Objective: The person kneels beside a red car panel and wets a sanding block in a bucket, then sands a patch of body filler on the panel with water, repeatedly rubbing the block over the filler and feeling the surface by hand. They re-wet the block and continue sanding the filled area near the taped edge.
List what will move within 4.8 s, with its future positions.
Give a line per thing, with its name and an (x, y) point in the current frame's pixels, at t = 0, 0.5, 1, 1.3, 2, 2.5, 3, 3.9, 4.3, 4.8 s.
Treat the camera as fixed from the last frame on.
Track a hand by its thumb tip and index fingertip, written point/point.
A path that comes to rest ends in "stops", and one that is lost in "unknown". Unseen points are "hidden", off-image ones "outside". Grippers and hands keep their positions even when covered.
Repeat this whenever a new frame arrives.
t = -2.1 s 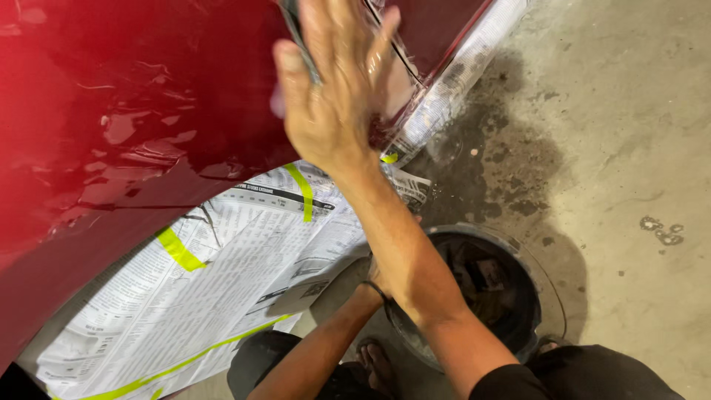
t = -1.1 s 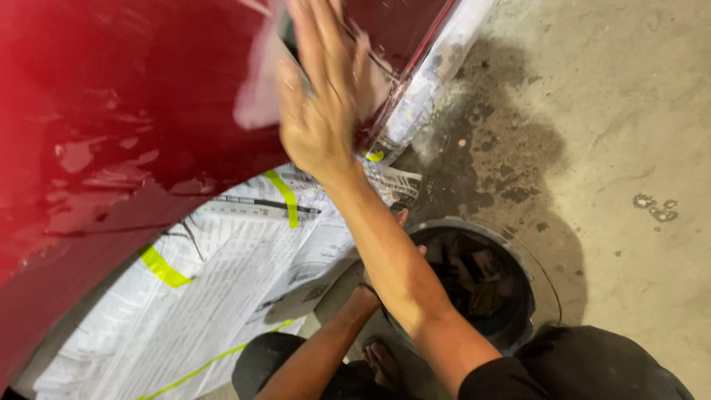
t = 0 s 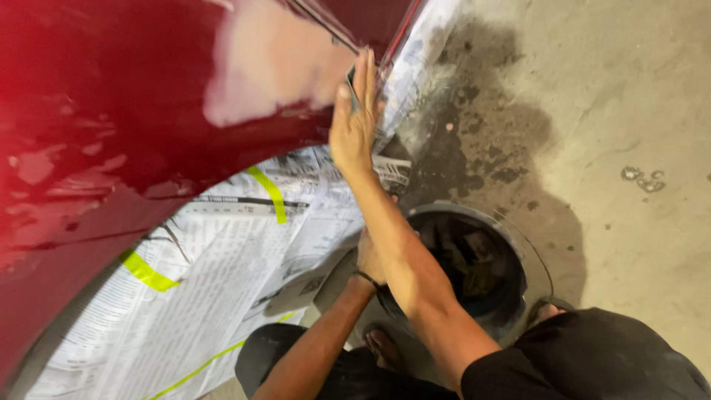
grey sandpaper-wrapped sanding block: (355, 84) (338, 124) (368, 80) (363, 102) (346, 115) (218, 173) (298, 134) (249, 43) (274, 28) (240, 67)
left hand: (416, 235)/(397, 199) (416, 238)/(395, 205) (414, 241)/(400, 210) (413, 244)/(401, 212) (415, 233)/(391, 200) (415, 236)/(394, 202) (416, 236)/(394, 202) (420, 243)/(398, 202) (423, 249)/(410, 214) (426, 244)/(401, 207)
right hand: (335, 90)/(356, 53) (339, 99)/(366, 70) (361, 83)/(383, 62) (365, 78)/(390, 61) (332, 106)/(354, 101) (194, 208)/(229, 148) (275, 146)/(298, 97) (229, 103)/(242, 41) (246, 74)/(256, 10) (224, 103)/(239, 38)

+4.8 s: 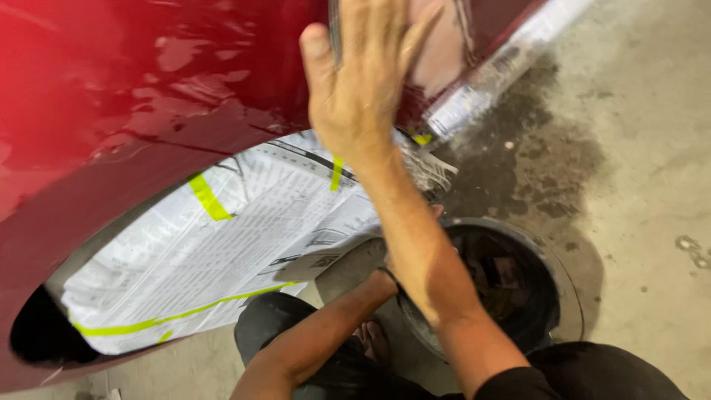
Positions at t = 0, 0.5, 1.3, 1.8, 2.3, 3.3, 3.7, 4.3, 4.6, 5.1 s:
grey sandpaper-wrapped sanding block: (350, 22) (415, 50) (474, 85) (449, 187) (442, 160) (377, 95) (394, 106) (450, 58) (443, 16) (451, 53)
left hand: (452, 254)/(439, 210) (449, 251)/(440, 208) (447, 239)/(436, 198) (443, 194)/(443, 173) (419, 151)/(436, 158) (441, 227)/(429, 200) (439, 228)/(426, 201) (439, 229)/(431, 202) (438, 241)/(434, 215) (434, 247)/(433, 223)
right hand: (322, 54)/outside (398, 72)/(435, 32) (508, 94)/(517, 56) (468, 176)/(451, 162) (450, 208)/(444, 169) (363, 110)/(370, 83) (375, 122)/(380, 94) (430, 63)/(459, 26) (413, 45)/(423, 4) (438, 63)/(451, 28)

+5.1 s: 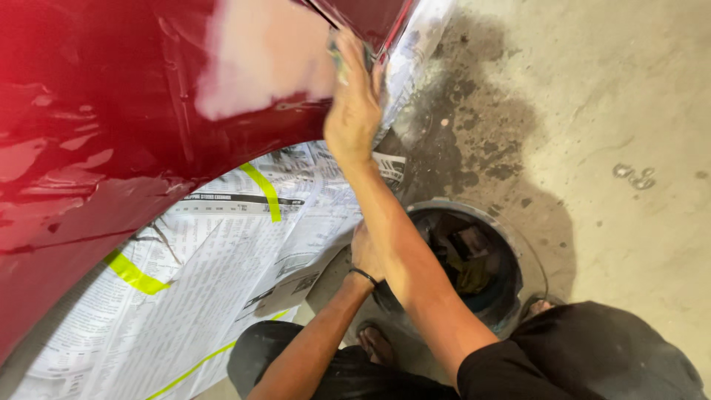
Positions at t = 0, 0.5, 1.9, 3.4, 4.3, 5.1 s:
grey sandpaper-wrapped sanding block: (349, 58) (366, 69) (363, 77) (369, 60) (389, 123) (352, 26)
left hand: (404, 239)/(396, 217) (401, 228)/(390, 203) (403, 234)/(395, 216) (401, 232)/(392, 214) (375, 136)/(369, 124) (415, 211)/(398, 183)
right hand: (341, 70)/(339, 35) (363, 83)/(369, 48) (354, 93)/(370, 66) (348, 93)/(361, 64) (390, 127)/(384, 111) (334, 27)/(343, 4)

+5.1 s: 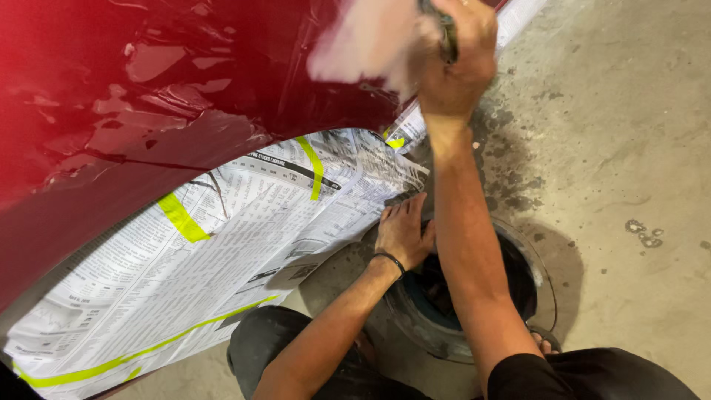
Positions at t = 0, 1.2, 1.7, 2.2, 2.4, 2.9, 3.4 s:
grey sandpaper-wrapped sanding block: (442, 29) outside outside outside (433, 69) (436, 73) (441, 82)
left hand: (433, 223)/(421, 193) (434, 225)/(422, 192) (434, 226)/(422, 194) (429, 239)/(424, 214) (427, 232)/(419, 203) (424, 224)/(417, 196) (427, 221)/(416, 192)
right hand: (424, 26)/(442, 6) outside outside outside (433, 60)/(435, 41) (437, 71)/(437, 48) (440, 82)/(437, 66)

